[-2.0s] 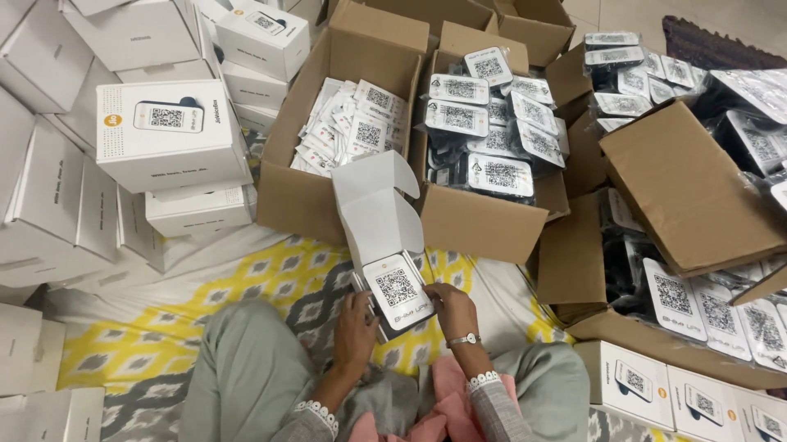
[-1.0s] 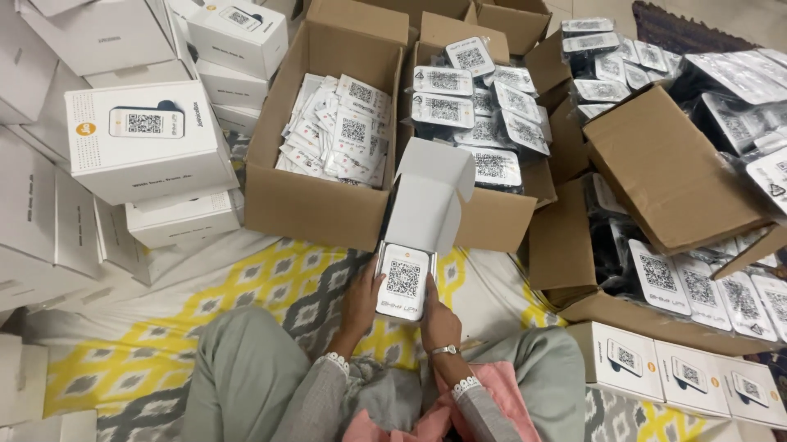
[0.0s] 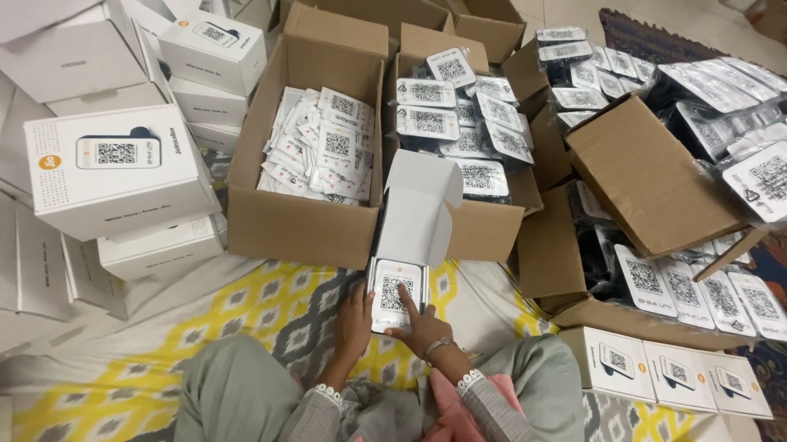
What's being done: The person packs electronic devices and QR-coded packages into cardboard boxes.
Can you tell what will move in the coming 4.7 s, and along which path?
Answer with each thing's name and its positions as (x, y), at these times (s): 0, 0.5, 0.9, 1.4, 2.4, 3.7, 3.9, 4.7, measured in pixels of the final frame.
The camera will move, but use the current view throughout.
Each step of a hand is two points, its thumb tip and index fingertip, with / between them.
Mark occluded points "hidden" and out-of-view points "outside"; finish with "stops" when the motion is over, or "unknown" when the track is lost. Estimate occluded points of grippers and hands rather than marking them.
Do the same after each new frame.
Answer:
QR-code card packet: (337, 145) (337, 145) (337, 145) (344, 161) (406, 302) (407, 292) (405, 291) (406, 312)
left hand: (372, 295)/(365, 281) (330, 259)/(317, 249) (331, 253)/(317, 243) (332, 253)/(320, 240) (382, 310)/(392, 291) (371, 198)/(385, 202) (371, 234)/(386, 237) (337, 248)/(359, 244)
right hand: (387, 333)/(404, 284) (308, 209)/(309, 202) (315, 195)/(323, 147) (328, 185)/(327, 176) (408, 334)/(433, 310) (387, 298)/(401, 267) (386, 299)/(401, 268) (436, 331)/(440, 319)

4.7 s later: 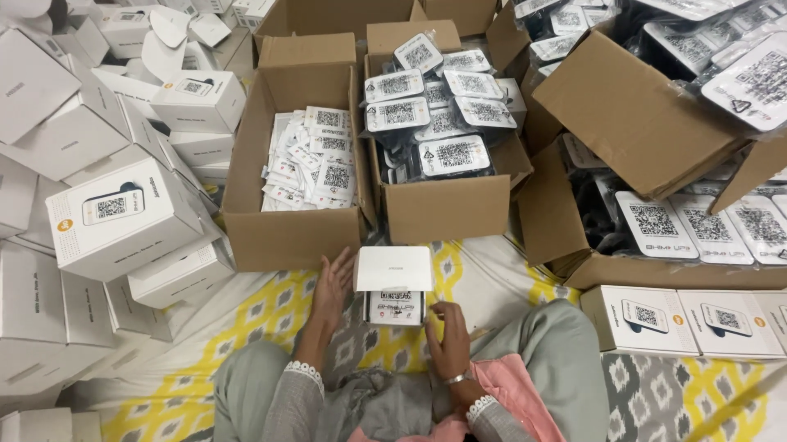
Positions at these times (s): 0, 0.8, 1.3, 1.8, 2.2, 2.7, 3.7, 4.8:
white product box: (393, 289) (394, 310) (390, 304) (412, 311) (401, 290) (398, 277) (397, 280) (400, 284)
left hand: (322, 256)/(349, 249) (371, 301)/(356, 280) (364, 304)/(373, 299) (379, 306)/(377, 292) (390, 299)/(374, 279) (366, 257)/(360, 259) (360, 245)/(355, 261) (367, 259)/(367, 258)
right hand: (426, 321)/(430, 308) (428, 311)/(426, 291) (446, 287)/(431, 280) (440, 310)/(436, 291) (402, 314)/(418, 281) (396, 300)/(387, 265) (394, 294)/(382, 264) (417, 295)/(446, 263)

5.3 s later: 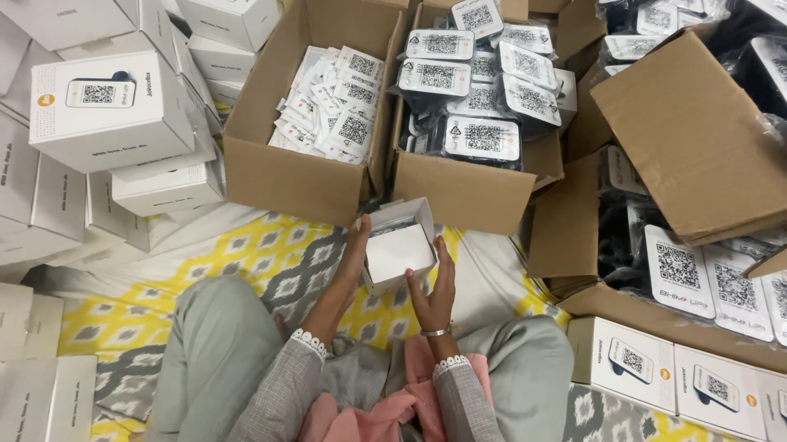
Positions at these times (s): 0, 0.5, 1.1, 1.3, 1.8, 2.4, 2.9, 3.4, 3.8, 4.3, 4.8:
white product box: (398, 248) (398, 248) (399, 257) (403, 253) (397, 256) (402, 268) (393, 278) (638, 351) (754, 406) outside outside
left hand: (364, 218)/(364, 215) (375, 238)/(372, 226) (384, 276)/(371, 245) (395, 221)/(388, 212) (444, 237)/(433, 215) (437, 249)/(414, 239) (397, 327)/(425, 296) (641, 415)/(696, 430) (709, 429)/outside (684, 413)/(710, 379) (668, 409)/(703, 375)
right hand: (409, 269)/(441, 239) (428, 262)/(436, 244) (437, 269)/(437, 253) (435, 269)/(438, 251) (450, 272)/(441, 258) (438, 277)/(424, 286) (431, 277)/(426, 262) (665, 417)/(647, 383) outside outside outside

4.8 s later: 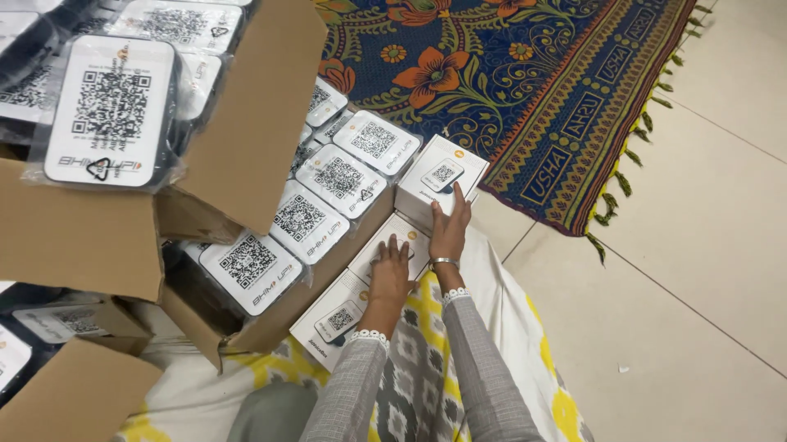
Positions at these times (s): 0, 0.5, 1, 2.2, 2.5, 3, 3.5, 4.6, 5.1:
white product box: (441, 180) (467, 162) stops
left hand: (417, 287)/(404, 240) (335, 310)/(336, 303) outside outside outside outside outside outside outside
right hand: (434, 203)/(458, 185) (353, 270)/(374, 247) outside outside outside outside outside outside outside

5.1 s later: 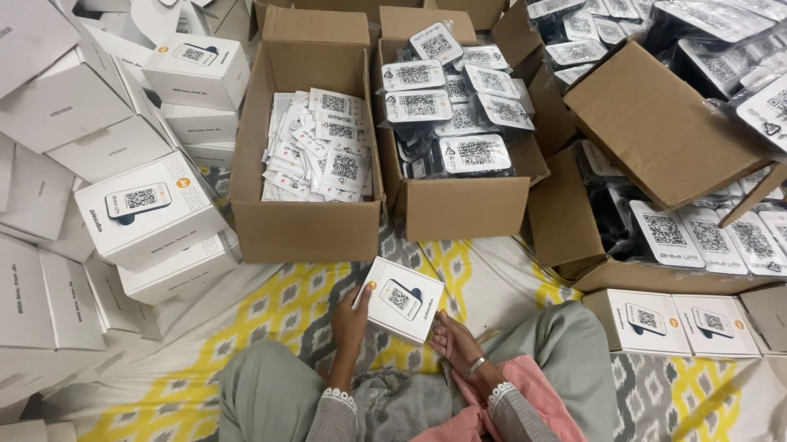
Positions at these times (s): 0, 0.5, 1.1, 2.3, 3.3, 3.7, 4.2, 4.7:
left hand: (369, 287)/(364, 288) (372, 288)/(367, 288) (367, 285)/(366, 281) (383, 293)/(351, 276) (379, 294)/(352, 274) (380, 291)/(360, 270) (371, 301)/(371, 314) (342, 293)/(356, 270)
right hand: (444, 313)/(429, 312) (432, 319)/(433, 325) (426, 332)/(424, 331) (432, 319)/(417, 326) (441, 318)/(434, 320) (429, 339)/(429, 321) (408, 351)/(407, 332) (393, 322)/(391, 307)

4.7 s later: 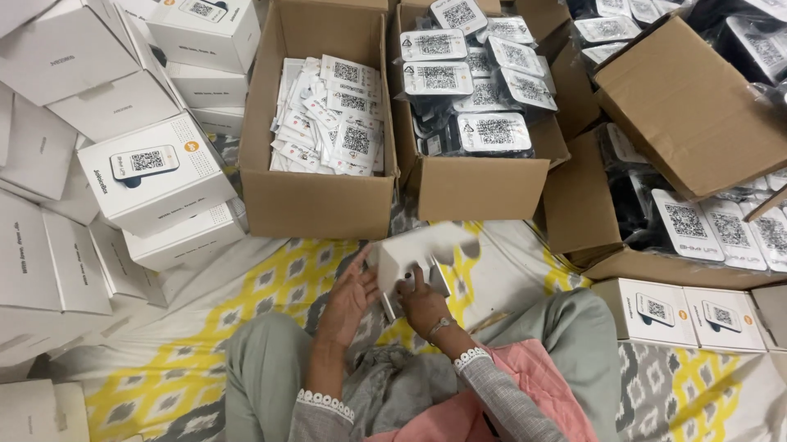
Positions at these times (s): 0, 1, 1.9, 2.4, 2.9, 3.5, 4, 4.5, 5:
plastic-wrapped QR-code speaker device: (437, 79) (437, 79) (437, 79) (438, 75) (533, 124) (458, 279) (430, 282) (420, 282) (433, 281)
left hand: (356, 269)/(369, 247) (389, 271)/(386, 247) (416, 94)/(416, 99) (427, 86)/(412, 88) (496, 115)/(491, 116) (408, 256)/(419, 263) (367, 274)/(384, 265) (388, 269)/(382, 281) (433, 331)/(416, 292)
right hand: (402, 301)/(401, 286) (403, 309)/(403, 293) (503, 227)/(492, 221) (502, 225)/(491, 219) (513, 221)/(487, 219) (483, 273)/(466, 258) (431, 319)/(456, 282) (451, 320)/(444, 281) (448, 318)/(449, 278)

